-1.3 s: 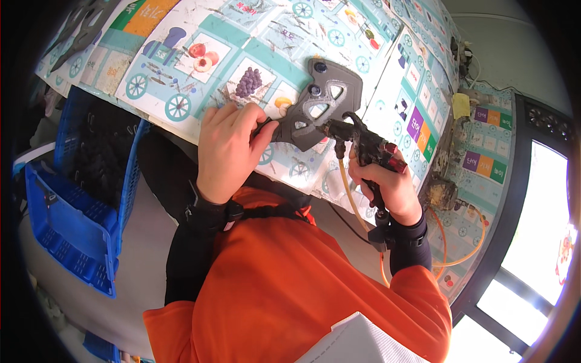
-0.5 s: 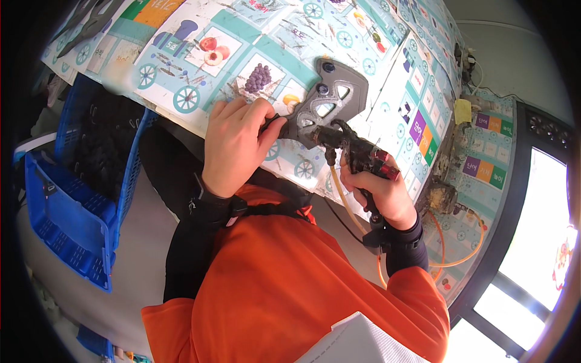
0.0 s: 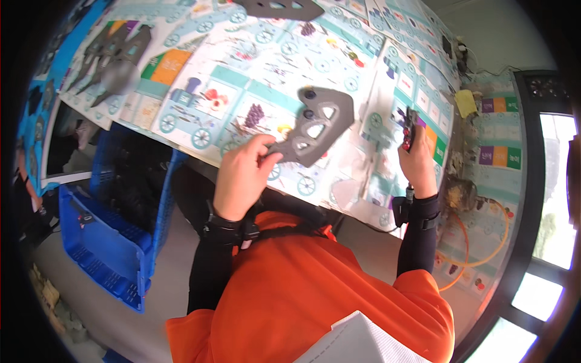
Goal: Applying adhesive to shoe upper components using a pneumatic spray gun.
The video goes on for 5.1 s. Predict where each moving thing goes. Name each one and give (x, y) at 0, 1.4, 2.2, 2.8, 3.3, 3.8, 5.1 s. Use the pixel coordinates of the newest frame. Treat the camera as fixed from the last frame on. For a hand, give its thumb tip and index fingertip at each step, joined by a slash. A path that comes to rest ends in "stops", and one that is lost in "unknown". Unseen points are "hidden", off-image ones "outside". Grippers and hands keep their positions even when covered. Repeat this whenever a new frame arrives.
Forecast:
black and red pneumatic spray gun: (410, 130) (398, 134) (398, 134) (405, 134) (378, 161) (346, 166) (357, 163)
gray shoe upper piece with cutouts: (317, 125) outside outside outside hidden hidden hidden
gray shoe upper piece with cutouts: (280, 7) (280, 7) (287, 3) (373, 91) (322, 131) (316, 130) (317, 130)
left hand: (278, 156)/(272, 145) (112, 9)/(104, 16) (255, 18)/(244, 6) (304, 95)/(307, 84) (280, 152)/(277, 135) stops
right hand: (407, 144)/(413, 131) (363, 189)/(364, 183) (430, 155)/(436, 148) (400, 156)/(413, 135) (384, 190)/(362, 169) (354, 195)/(337, 178) (356, 192)/(349, 176)

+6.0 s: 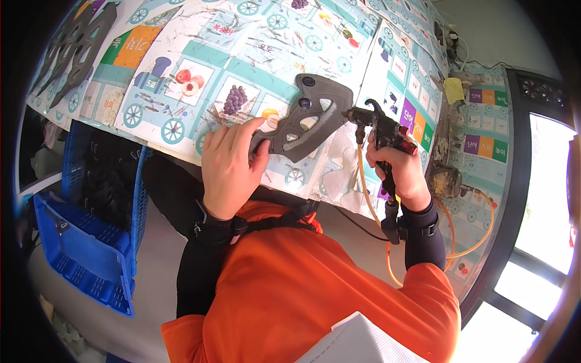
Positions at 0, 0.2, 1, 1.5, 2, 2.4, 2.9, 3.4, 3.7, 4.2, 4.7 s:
black and red pneumatic spray gun: (386, 130) (386, 123) (374, 130) (368, 136) (354, 148) (357, 156) (344, 163) (397, 131) (393, 130) stops
gray shoe upper piece with cutouts: (312, 119) (313, 118) (313, 117) (313, 117) (313, 116) (313, 117) (314, 115) (309, 75) hidden outside outside
right hand: (378, 153)/(374, 146) (377, 147)/(374, 140) (367, 152)/(362, 147) (359, 160)/(354, 147) (350, 173)/(343, 160) (353, 182)/(345, 166) (342, 189)/(332, 170) (383, 140)/(404, 120) (376, 141)/(398, 127) (374, 147)/(397, 130) (381, 151)/(404, 131)

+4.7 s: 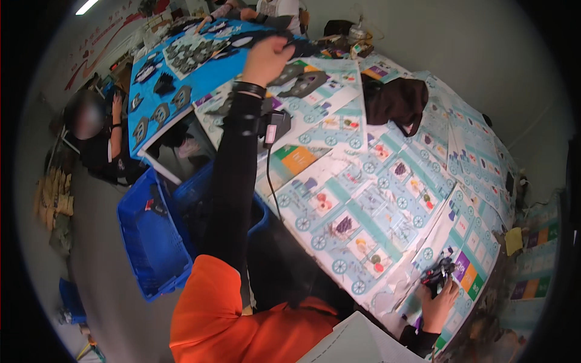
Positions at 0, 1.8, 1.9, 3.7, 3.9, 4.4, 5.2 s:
stack of gray shoe upper pieces: hidden (239, 213) (239, 213) (226, 202) (203, 202) (176, 206) (374, 101)
left hand: (291, 52)/(282, 46) (255, 217)/(240, 202) (255, 215)/(238, 200) (230, 216)/(223, 207) (206, 209)/(199, 204) (164, 217)/(155, 212) (400, 120)/(398, 98)
right hand: (429, 291)/(452, 276) (336, 248)/(348, 244) (337, 249)/(347, 244) (336, 253)/(342, 248) (395, 264)/(401, 253) (512, 322)/(520, 312) (477, 326)/(479, 327)

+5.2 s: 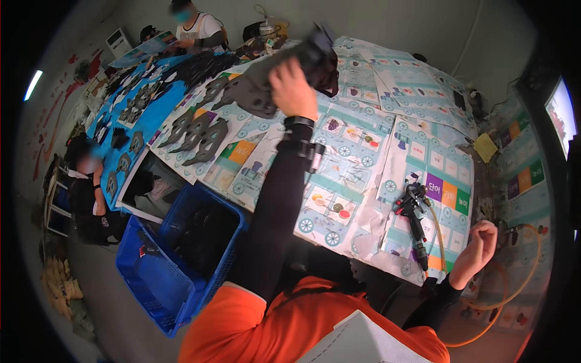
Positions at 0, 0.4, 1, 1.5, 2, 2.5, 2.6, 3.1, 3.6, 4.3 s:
black and red pneumatic spray gun: (411, 201) (411, 201) (411, 201) (411, 201) (411, 201) (411, 201) (411, 201) (411, 201) (414, 204) (361, 197)
stack of gray shoe upper pieces: (280, 77) (324, 95) (324, 101) stops
gray shoe upper piece with cutouts: hidden hidden (330, 80) (356, 216) (346, 201) (338, 185) (338, 185) (340, 184) (335, 183) (333, 185)
left hand: (305, 81)/(294, 65) (337, 124)/(329, 106) (316, 96)/(318, 90) (325, 209)/(332, 201) (314, 211)/(315, 208) (317, 196)/(314, 187) (314, 194)/(311, 185) (309, 193)/(305, 182) (310, 193)/(309, 187) (301, 195)/(300, 188)
right hand: (475, 232)/(478, 230) (459, 229)/(462, 227) (416, 225)/(417, 221) (370, 218)/(369, 203) (351, 234)/(336, 213) (381, 242)/(377, 231) (384, 240)/(380, 229) (425, 211)/(430, 192) (411, 222)/(419, 199) (359, 214)/(352, 209)

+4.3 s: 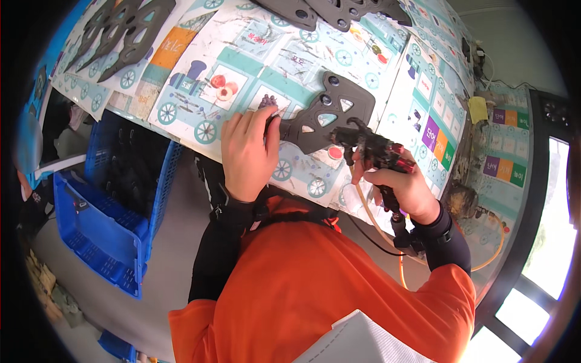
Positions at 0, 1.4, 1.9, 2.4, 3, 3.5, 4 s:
black and red pneumatic spray gun: (378, 151) (356, 157) (378, 150) (395, 134) (400, 120) (389, 118) (389, 134)
left hand: (275, 121)/(274, 110) (279, 125)/(277, 121) stops
right hand: (371, 174)/(358, 159) (351, 184)/(342, 164) (370, 177)/(364, 163) (387, 161)/(381, 147) (391, 143)/(385, 137) (381, 143)/(374, 130) (381, 162)/(376, 147)

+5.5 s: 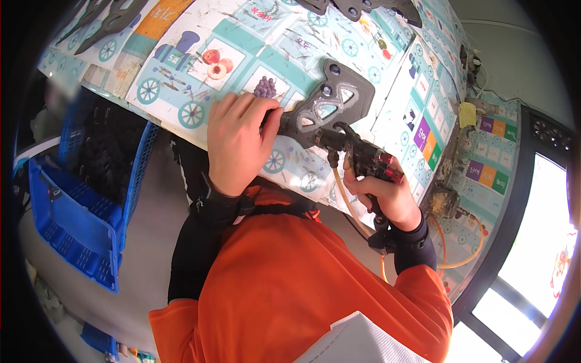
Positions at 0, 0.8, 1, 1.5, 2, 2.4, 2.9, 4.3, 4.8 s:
black and red pneumatic spray gun: (365, 157) (398, 137) (396, 136) (394, 137) (398, 137) (436, 170) (446, 182) (358, 165) (361, 165)
gray shoe upper piece with cutouts: (330, 105) hidden hidden outside outside outside outside hidden hidden
gray shoe upper piece with cutouts: hidden outside outside outside outside (395, 11) (359, 110) (330, 108) (331, 108)
right hand: (354, 185)/(345, 160) (382, 145)/(399, 137) (381, 145)/(400, 137) (381, 146)/(399, 137) (383, 146)/(403, 139) (424, 176)/(431, 165) (436, 204)/(435, 174) (345, 192)/(345, 159) (349, 186)/(345, 165)

